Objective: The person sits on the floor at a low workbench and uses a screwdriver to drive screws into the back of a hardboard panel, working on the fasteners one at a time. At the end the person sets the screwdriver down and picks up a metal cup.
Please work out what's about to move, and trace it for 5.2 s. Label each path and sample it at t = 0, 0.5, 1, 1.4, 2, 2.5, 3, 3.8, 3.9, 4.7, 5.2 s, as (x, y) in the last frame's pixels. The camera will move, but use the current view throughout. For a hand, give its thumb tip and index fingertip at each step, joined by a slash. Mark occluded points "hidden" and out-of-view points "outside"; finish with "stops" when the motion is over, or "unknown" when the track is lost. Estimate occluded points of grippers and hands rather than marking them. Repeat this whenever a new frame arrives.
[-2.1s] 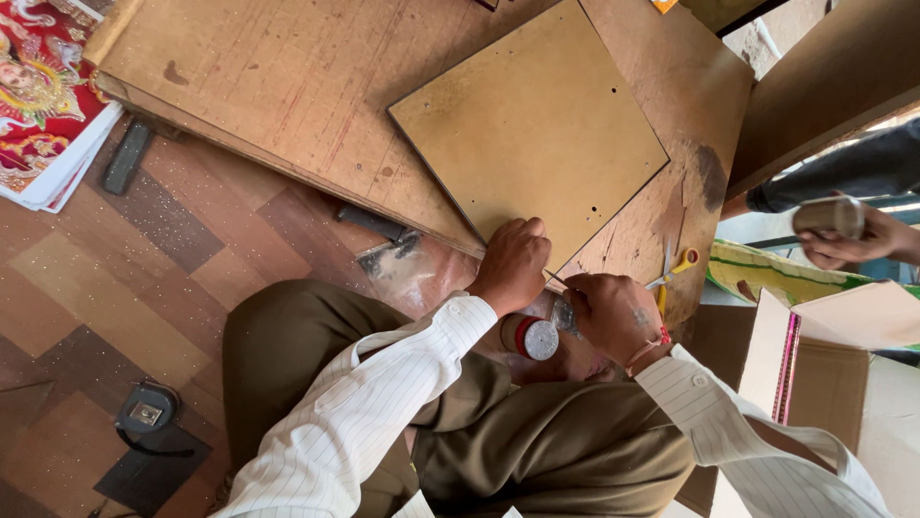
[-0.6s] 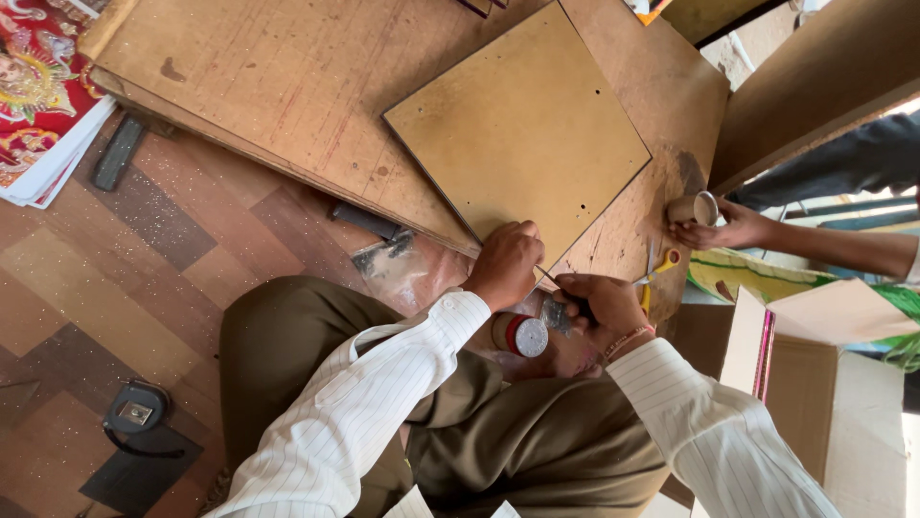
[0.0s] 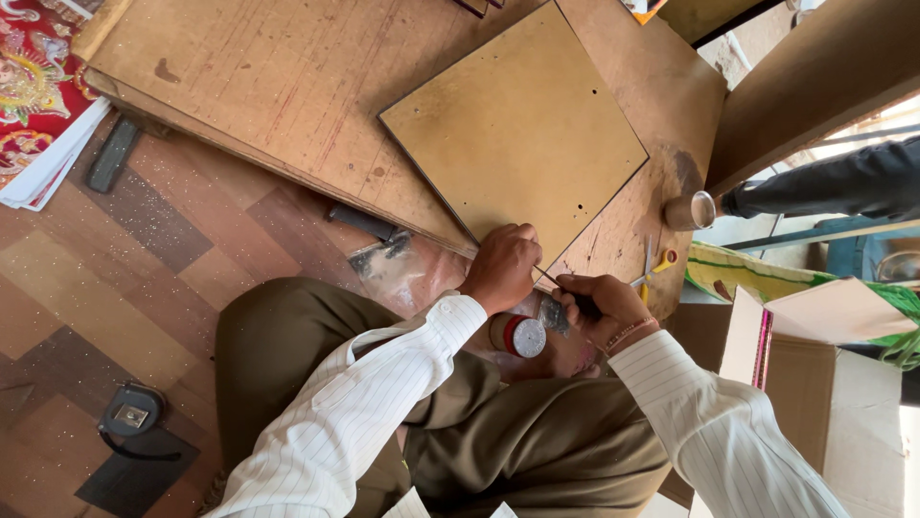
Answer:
black-handled screwdriver: (569, 292) (562, 286) (566, 283) (573, 282) (567, 292) (566, 291) (567, 288) (563, 290) (568, 291) (578, 255) (578, 261)
left hand: (522, 262)/(529, 269) (518, 263)/(527, 269) (522, 260)/(529, 265) (523, 261)/(529, 267) (519, 259)/(528, 265) (518, 259)/(527, 267) (517, 259)/(527, 265) (519, 261)/(525, 265) (521, 261)/(528, 262) (519, 256)/(523, 256) (509, 252)/(520, 251)
right hand: (568, 276)/(559, 280) (562, 303)/(553, 281) (570, 285)/(565, 284) (572, 288)/(569, 280) (566, 293)/(559, 284) (561, 294)/(557, 284) (563, 290)/(558, 281) (560, 284)/(561, 300) (568, 284)/(560, 291) (568, 247)/(586, 240) (533, 272)/(536, 265)

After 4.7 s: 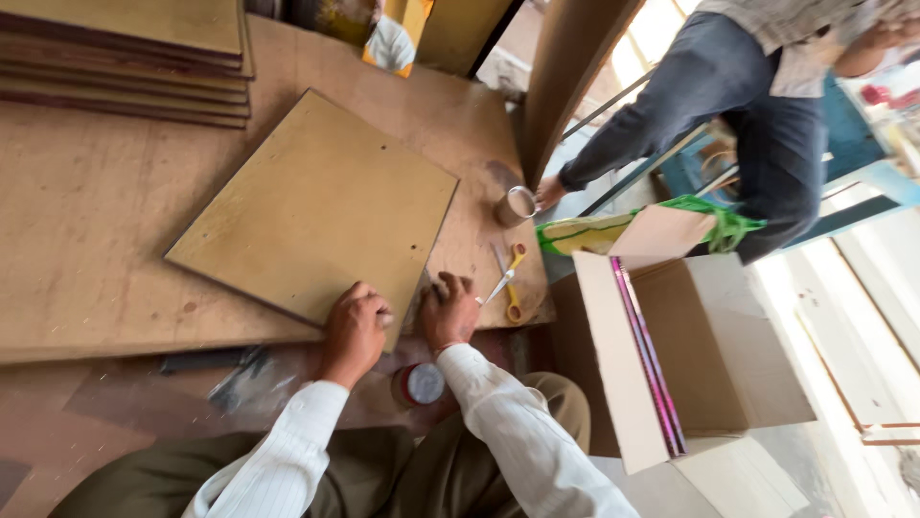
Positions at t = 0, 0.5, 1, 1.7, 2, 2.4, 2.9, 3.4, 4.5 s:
black-handled screwdriver: (437, 288) (435, 294) (435, 294) (435, 294) (435, 294) (435, 294) (458, 293) (421, 317) (408, 302)
left hand: (387, 313)/(390, 311) (378, 314)/(387, 308) (371, 315)/(383, 308) (366, 314)/(378, 305) (369, 308)/(378, 301) (381, 307)/(377, 307) (376, 311)/(385, 307) stops
right hand: (428, 284)/(441, 271) (403, 322)/(404, 314) (398, 321)/(394, 317) (392, 317)/(388, 312) (385, 313)/(388, 307) (435, 309)/(445, 299) (463, 300)/(472, 300) (428, 316)/(433, 299) (402, 297)/(416, 271)

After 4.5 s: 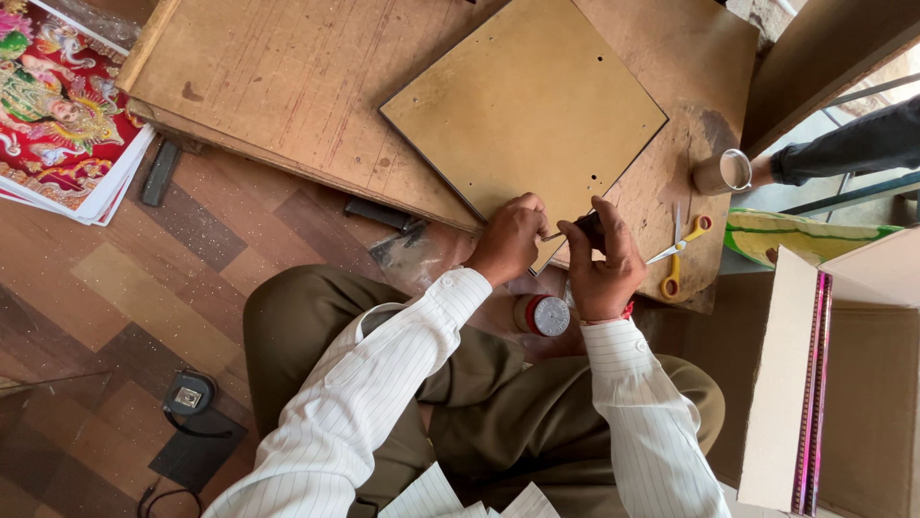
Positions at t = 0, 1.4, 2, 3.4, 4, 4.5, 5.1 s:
black-handled screwdriver: (578, 229) (579, 248) (570, 242) (582, 248) (583, 241) (577, 238) (578, 232)
right hand: (567, 223)/(596, 201) (569, 238)/(595, 243) (559, 235)/(577, 242) (576, 245)/(586, 245) (574, 238)/(598, 212) (564, 234)/(585, 226) (567, 229)/(585, 216)

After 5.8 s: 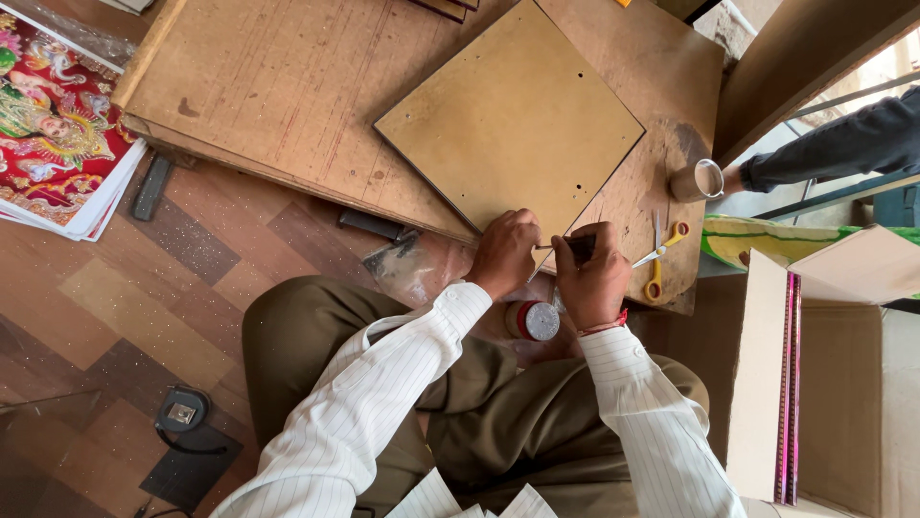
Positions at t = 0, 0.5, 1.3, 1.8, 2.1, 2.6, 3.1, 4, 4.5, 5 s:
black-handled screwdriver: (571, 246) (567, 239) (575, 229) (575, 237) (569, 233) (559, 234) (570, 227) (572, 229) stops
left hand: (522, 245)/(533, 249) (523, 245)/(534, 248) (551, 239)/(552, 234) (546, 241)/(548, 240) (553, 242)/(544, 240) (540, 243)/(551, 238) (543, 239)/(539, 235) (554, 241)/(551, 235) (556, 239)/(550, 238) (556, 241)/(561, 235)
right hand: (555, 238)/(578, 238) (550, 234)/(569, 229) (556, 223)/(585, 216) (566, 225)/(576, 210) (563, 221)/(568, 212) (556, 242)/(563, 209) (567, 228)/(569, 202) (563, 227)/(568, 215) (571, 229)/(580, 210) (565, 226)/(581, 205)

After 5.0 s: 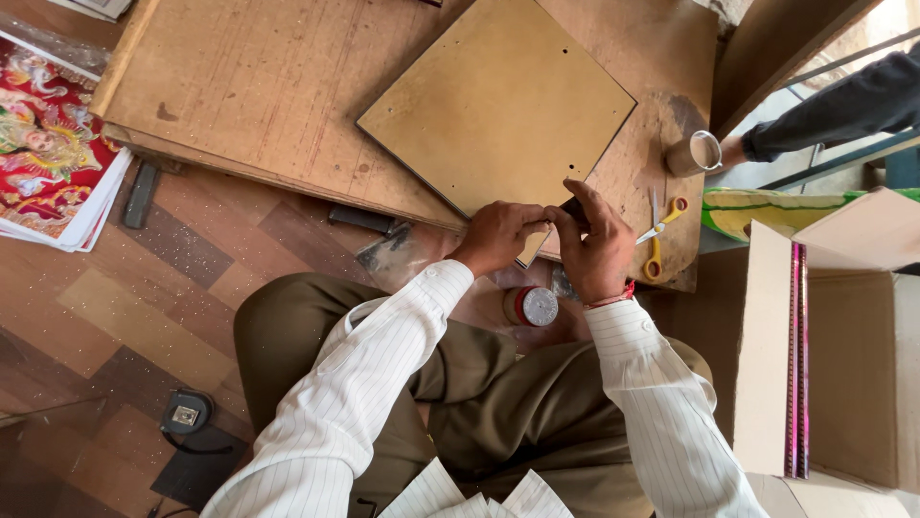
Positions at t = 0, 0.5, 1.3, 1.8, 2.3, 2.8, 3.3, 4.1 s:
right hand: (555, 208)/(569, 186) (549, 198)/(558, 182) (567, 210)/(572, 194) (564, 211)/(575, 208) (559, 210)/(573, 216) (561, 205)/(571, 171) (553, 204)/(554, 170) (553, 210)/(563, 200)

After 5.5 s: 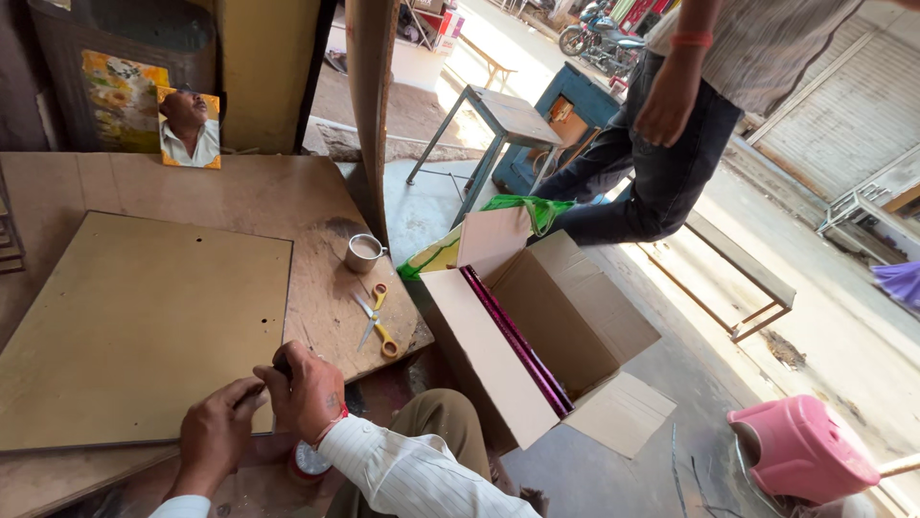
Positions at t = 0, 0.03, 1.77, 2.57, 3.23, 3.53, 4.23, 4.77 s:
black-handled screwdriver: (276, 374) (279, 370) (354, 367) (352, 373) (354, 367) (356, 371) (359, 384) (350, 384)
square hardboard panel with drilled holes: (144, 331) (144, 331) hidden (171, 332) (216, 299) stops
right hand: (259, 372)/(279, 364) (262, 370)/(283, 361) (334, 356)/(333, 360) (334, 361)/(333, 365) (338, 346)/(329, 359) (342, 345)/(331, 359) (360, 343)/(346, 352) (360, 347)/(351, 354)

